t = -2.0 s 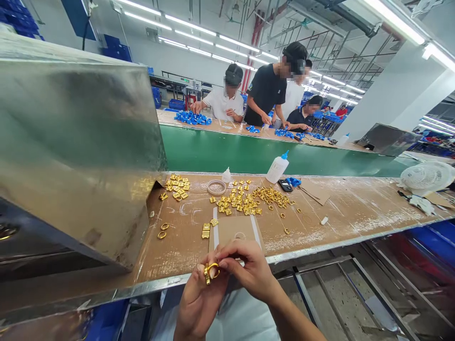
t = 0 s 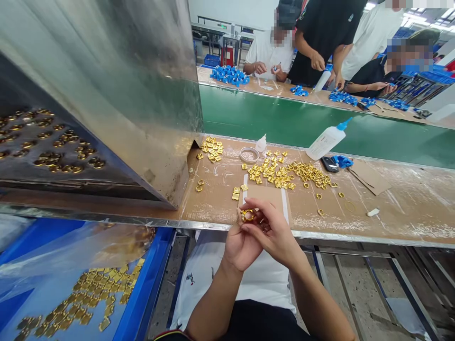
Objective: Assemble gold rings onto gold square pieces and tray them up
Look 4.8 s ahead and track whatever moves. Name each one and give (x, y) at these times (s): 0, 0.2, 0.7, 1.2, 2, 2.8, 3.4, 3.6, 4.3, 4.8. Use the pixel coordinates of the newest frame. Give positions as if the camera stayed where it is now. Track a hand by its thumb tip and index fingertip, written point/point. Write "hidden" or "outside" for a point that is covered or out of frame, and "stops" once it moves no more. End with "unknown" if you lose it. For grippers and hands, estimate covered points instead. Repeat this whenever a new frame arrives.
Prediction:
gold ring with square piece attached: (247, 216) (250, 216) (254, 215) (248, 228) (246, 231) (224, 253) (219, 255) stops
left hand: (246, 203)/(254, 207) (248, 205)/(256, 206) (244, 212)/(256, 209) (244, 231)/(253, 222) (249, 239)/(251, 222) (209, 207)/(240, 216) (213, 207)/(248, 240) (210, 209)/(245, 240) stops
right hand: (244, 221)/(241, 201) (245, 221)/(243, 201) (254, 218)/(248, 197) (251, 227)/(252, 211) (254, 234)/(250, 236) (226, 253)/(231, 271) (222, 253)/(225, 272) (222, 253)/(224, 272) (221, 253)/(227, 272) (218, 253)/(227, 275)

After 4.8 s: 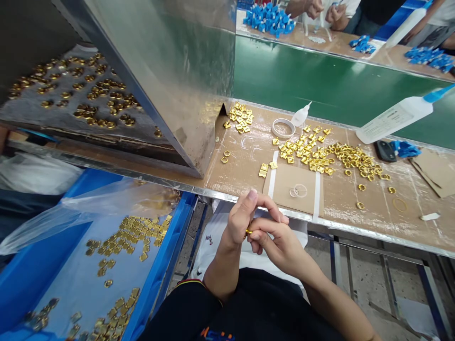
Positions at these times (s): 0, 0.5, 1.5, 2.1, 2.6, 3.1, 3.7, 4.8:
gold ring with square piece attached: (249, 233) (247, 231) (250, 230) (251, 230) (252, 227) (252, 226) stops
right hand: (250, 230)/(254, 251) (247, 228)/(250, 249) (250, 228)/(251, 246) (251, 226)/(253, 246) (252, 225)/(255, 243) (254, 223)/(256, 241) (254, 224)/(256, 243) (253, 222)/(252, 240)

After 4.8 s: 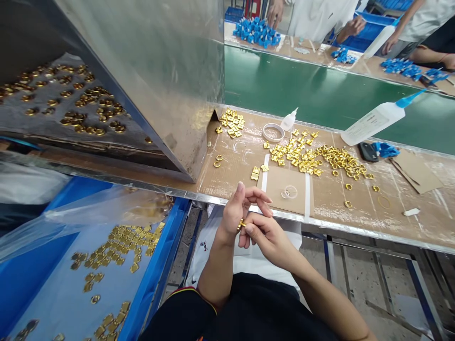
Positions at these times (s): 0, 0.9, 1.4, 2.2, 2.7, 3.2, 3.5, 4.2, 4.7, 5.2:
gold ring with square piece attached: (242, 225) (266, 209) (266, 209) (266, 205) (267, 203) (267, 200) (268, 201) (271, 205) (271, 204) (272, 208)
left hand: (239, 179)/(269, 204) (266, 214)/(276, 202) (268, 216)/(273, 203) (272, 212)/(270, 198) (272, 209)/(269, 198) (262, 195)/(265, 195) (260, 192)/(265, 198) (265, 200)/(266, 198) (272, 210)/(269, 200) (274, 213)/(271, 208)
right hand: (244, 224)/(244, 242) (276, 208)/(263, 221) (269, 213)/(266, 218) (270, 203)/(268, 213) (271, 200)/(269, 212) (276, 198)/(266, 196) (278, 194)/(267, 195) (280, 199)/(270, 200) (278, 206)/(277, 209) (278, 208)/(278, 218)

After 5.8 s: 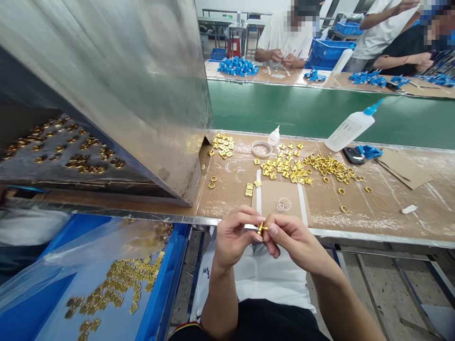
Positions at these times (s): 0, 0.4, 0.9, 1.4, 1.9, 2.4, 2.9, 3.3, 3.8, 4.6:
gold ring with square piece attached: (262, 228) (243, 248) (255, 256) hidden hidden hidden hidden hidden hidden hidden
left hand: (263, 240)/(263, 225) (224, 202)/(263, 211) (240, 205)/(293, 244) (345, 139)/(381, 225) (310, 92)/(348, 151) (309, 79)/(332, 134) (313, 67)/(319, 133) (311, 56)/(317, 125) (294, 63)/(310, 124) (296, 65)/(311, 123)
right hand: (266, 226)/(266, 246) (245, 245)/(253, 266) (253, 256)/(257, 277) (295, 227)/(299, 259) (281, 167)/(284, 195) unknown

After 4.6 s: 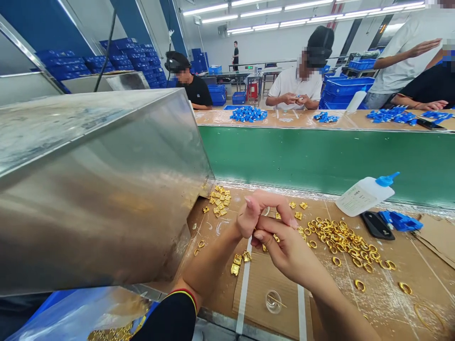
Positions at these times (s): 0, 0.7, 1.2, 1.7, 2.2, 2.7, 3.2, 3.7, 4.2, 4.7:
gold ring with square piece attached: hidden hidden hidden hidden hidden hidden hidden (255, 234) (290, 208) (294, 217)
left hand: (245, 197)/(285, 231) (242, 196)/(282, 228) (243, 198)/(282, 231) (244, 199)/(281, 229) (246, 201)/(283, 235) (247, 196)/(284, 231) (230, 198)/(280, 229) (234, 195)/(288, 232) (289, 230)/(300, 199) (298, 230)/(306, 214)
right hand: (256, 229)/(253, 247) (255, 228)/(253, 246) (254, 228)/(253, 248) (254, 230)/(253, 248) (254, 232)/(251, 248) (255, 230)/(255, 245) (255, 230)/(255, 246) (254, 234)/(255, 252) (298, 208)/(291, 229) (313, 196)/(289, 231)

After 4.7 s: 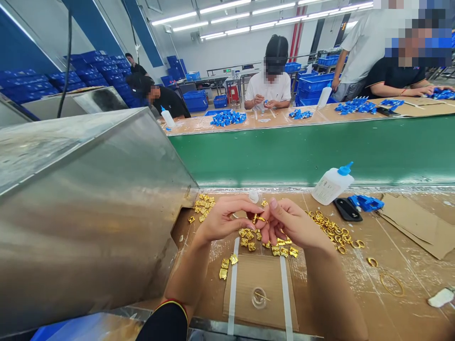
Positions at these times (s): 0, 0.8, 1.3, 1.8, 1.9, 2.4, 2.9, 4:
gold ring with square piece attached: (257, 219) (252, 220) (234, 222) (251, 218) (251, 220) hidden hidden (207, 284)
gold square piece: (233, 260) (233, 260) (233, 260) (233, 260) (233, 260) (227, 265) (220, 269) (240, 304)
left hand: (261, 230)/(267, 215) (253, 223)/(258, 213) (236, 224)/(238, 215) (260, 215)/(257, 210) (256, 217)/(255, 211) (234, 275)/(242, 266) (224, 274)/(221, 263) (245, 310)/(245, 302)
right hand: (268, 198)/(256, 232) (272, 187)/(250, 227) (273, 203)/(255, 212) (321, 287)/(309, 281) (322, 295)/(311, 287) (311, 292)/(305, 283) (308, 301)/(304, 288) (266, 300)/(262, 298)

